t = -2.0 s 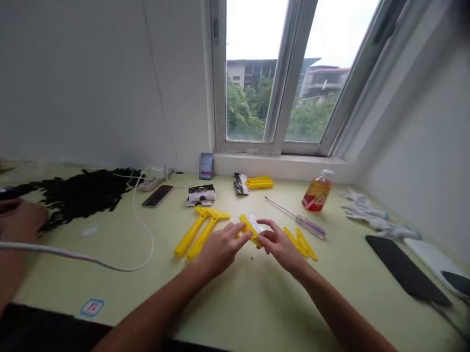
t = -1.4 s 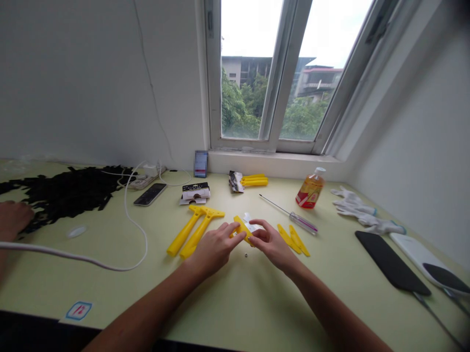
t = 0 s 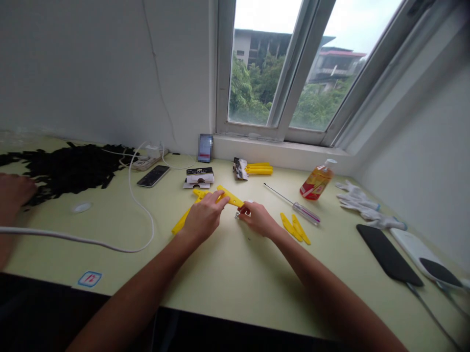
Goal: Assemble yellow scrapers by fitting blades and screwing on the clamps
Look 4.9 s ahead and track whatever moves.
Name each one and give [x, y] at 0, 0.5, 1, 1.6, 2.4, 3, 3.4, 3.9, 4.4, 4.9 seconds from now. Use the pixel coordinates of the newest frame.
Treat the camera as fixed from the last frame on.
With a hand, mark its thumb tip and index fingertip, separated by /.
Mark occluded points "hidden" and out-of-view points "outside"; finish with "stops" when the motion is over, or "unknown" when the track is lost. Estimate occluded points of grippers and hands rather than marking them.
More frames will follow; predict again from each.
yellow scraper handle: [218, 202] [231, 215] [235, 220] [221, 204] [198, 194] [197, 197] [214, 207] stops
left hand: [219, 207]/[228, 201] [233, 219]/[235, 217] [235, 223]/[239, 222] [224, 210]/[227, 206] [202, 196]/[208, 189] [200, 194]/[204, 185] [223, 210]/[228, 202] [225, 216]/[226, 203] [223, 215]/[221, 201] [224, 212]/[222, 201]
right hand: [241, 215]/[239, 214] [244, 202]/[242, 199] [243, 209]/[241, 203] [249, 205]/[247, 206] [247, 233]/[245, 237] [278, 211]/[274, 211] [278, 212]/[273, 212] [280, 211]/[276, 211] [282, 213]/[278, 213] [289, 250]/[293, 243]

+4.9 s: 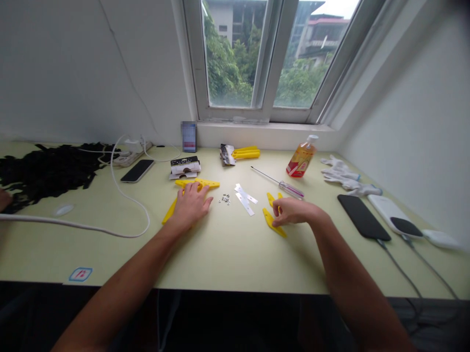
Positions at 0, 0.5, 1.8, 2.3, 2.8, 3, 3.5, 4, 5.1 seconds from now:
yellow scraper handle: [198, 197] [199, 197] [200, 196] [198, 203] [198, 203] [198, 203] [206, 200] [209, 192] [197, 203]
yellow clamp plate: [274, 223] [274, 223] [282, 215] [278, 213] stops
yellow clamp plate: [272, 201] [277, 205] [276, 201] [274, 202] [278, 204] [279, 204] stops
screwdriver with clear purple handle: [281, 184] [281, 184] [281, 184] [281, 184] [281, 184] [281, 184] [282, 185] [284, 173] [278, 182]
left hand: [211, 197]/[208, 188] [211, 198]/[210, 189] [215, 194]/[218, 188] unknown
right hand: [274, 225]/[278, 219] [280, 201]/[283, 197] [267, 210]/[269, 189] [267, 196]/[270, 187] [258, 193]/[255, 188] [247, 194]/[240, 192] [285, 190]/[285, 184] [290, 175]/[292, 173] [286, 190]/[286, 183]

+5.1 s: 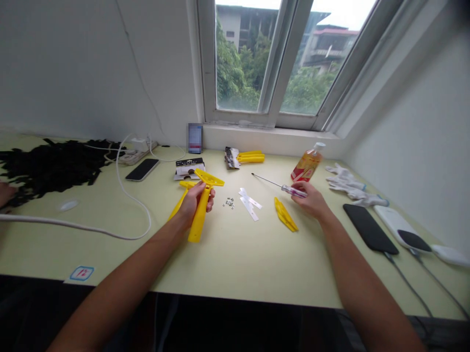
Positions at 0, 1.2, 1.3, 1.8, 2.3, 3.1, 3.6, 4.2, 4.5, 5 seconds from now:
yellow scraper handle: [203, 205] [201, 207] [202, 207] [204, 208] [205, 210] [217, 225] [214, 236] [206, 232] [204, 222] [203, 226]
metal scraper blade: [250, 208] hidden hidden [247, 204] [248, 206] [243, 194] [235, 204] [221, 196] [209, 187] [210, 189]
left hand: [208, 184]/[210, 189] [209, 185]/[210, 188] [209, 185]/[210, 188] [212, 187]/[212, 190] [214, 188]/[214, 192] [229, 204]/[234, 206] [237, 207]/[235, 213] [225, 194]/[221, 203] [209, 184]/[211, 193] [212, 187]/[214, 195]
right hand: [291, 196]/[292, 189] [233, 206]/[231, 204] [235, 204]/[234, 201] [251, 213]/[251, 201] [258, 214]/[252, 204] [248, 203]/[247, 187] [240, 215]/[236, 198] [243, 204]/[240, 198] [242, 206]/[237, 206] [279, 205]/[282, 200]

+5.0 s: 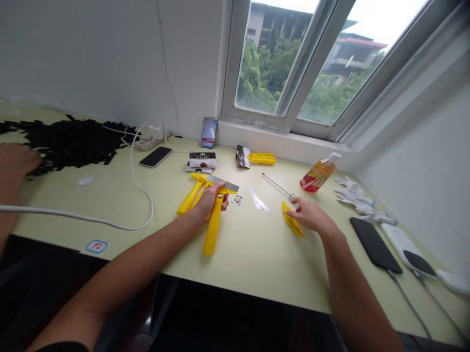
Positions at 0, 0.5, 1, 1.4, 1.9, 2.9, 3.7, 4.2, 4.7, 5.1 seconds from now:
yellow scraper handle: [215, 218] [219, 220] [225, 221] [227, 223] [228, 224] [221, 224] stops
metal scraper blade: [224, 184] [230, 188] [240, 192] [242, 195] [242, 195] [241, 196] [242, 197] [243, 196] stops
yellow clamp plate: [295, 221] [306, 225] [279, 194] [255, 189] [242, 197] [252, 188] [251, 189] [243, 196] stops
left hand: [227, 182]/[227, 190] [230, 190]/[232, 197] [238, 203]/[238, 195] [241, 204]/[241, 195] [243, 204]/[243, 196] [239, 193]/[241, 193] [242, 194]/[238, 201] [240, 201]/[241, 201] [244, 196]/[243, 200] [248, 197]/[243, 201]
right hand: [287, 209]/[290, 204] [299, 217]/[296, 216] [284, 190]/[282, 185] [259, 193]/[259, 187] [251, 196]/[247, 195] [258, 189]/[257, 187] [257, 190]/[255, 189] [251, 196]/[247, 195] [252, 196]/[247, 196] [250, 199]/[246, 199]

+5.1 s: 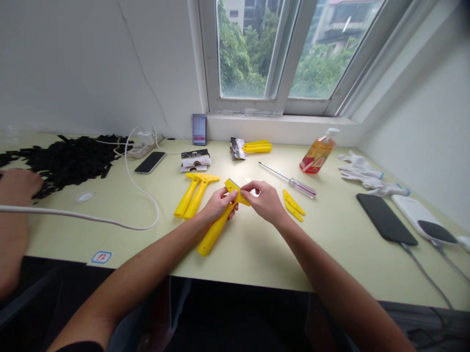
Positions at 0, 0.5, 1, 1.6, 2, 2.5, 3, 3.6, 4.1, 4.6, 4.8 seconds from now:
yellow scraper handle: [219, 222] [216, 223] [211, 215] [211, 213] [214, 221] [217, 230] [217, 229] [216, 222] [220, 207] [214, 205] [215, 205]
metal scraper blade: [238, 187] [237, 185] [230, 179] [224, 177] [237, 186] [243, 194] [250, 205] [238, 189] [240, 180] [236, 178] [236, 178]
yellow clamp plate: [236, 193] [236, 193] [227, 184] [222, 182] [234, 190] [241, 200] [244, 204] [236, 194] [239, 185] [234, 182] [234, 182]
left hand: [240, 189]/[238, 194] [241, 190]/[238, 195] [231, 181]/[227, 190] [225, 176]/[222, 185] [237, 188]/[234, 195] [245, 196]/[243, 205] [251, 203]/[245, 210] [243, 193]/[239, 199] [237, 196]/[231, 174] [231, 193]/[228, 175] [231, 192]/[227, 173]
right hand: [243, 191]/[240, 192] [242, 191]/[239, 191] [252, 184]/[247, 184] [238, 195]/[239, 199] [245, 184]/[246, 187] [237, 192]/[242, 186] [238, 197]/[239, 193] [240, 197]/[237, 188] [245, 184]/[242, 179] [262, 185]/[256, 184] [248, 191]/[243, 189]

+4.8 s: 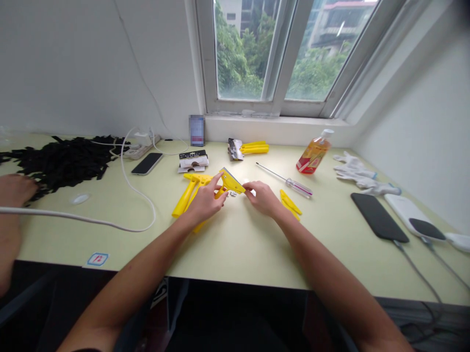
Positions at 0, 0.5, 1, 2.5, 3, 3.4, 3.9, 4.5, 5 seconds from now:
metal scraper blade: [234, 179] [239, 182] [240, 184] [243, 184] [222, 165] [227, 167] [238, 178] [243, 182] [245, 189]
yellow clamp plate: [232, 183] [237, 186] [237, 188] [239, 187] [221, 170] [224, 172] [235, 183] [240, 187] [243, 194]
left hand: [229, 193]/[225, 174] [232, 197]/[234, 183] [234, 201]/[238, 191] [229, 198]/[237, 189] [226, 181]/[224, 176] [223, 183]/[223, 177] [231, 194]/[236, 183] [235, 202]/[241, 191] [237, 207]/[244, 196]
right hand: [246, 191]/[241, 190] [240, 188]/[238, 184] [237, 190]/[237, 188] [247, 183]/[242, 187] [237, 196]/[231, 197] [238, 196]/[235, 198] [251, 183]/[247, 182] [254, 186]/[252, 185] [257, 189]/[252, 189]

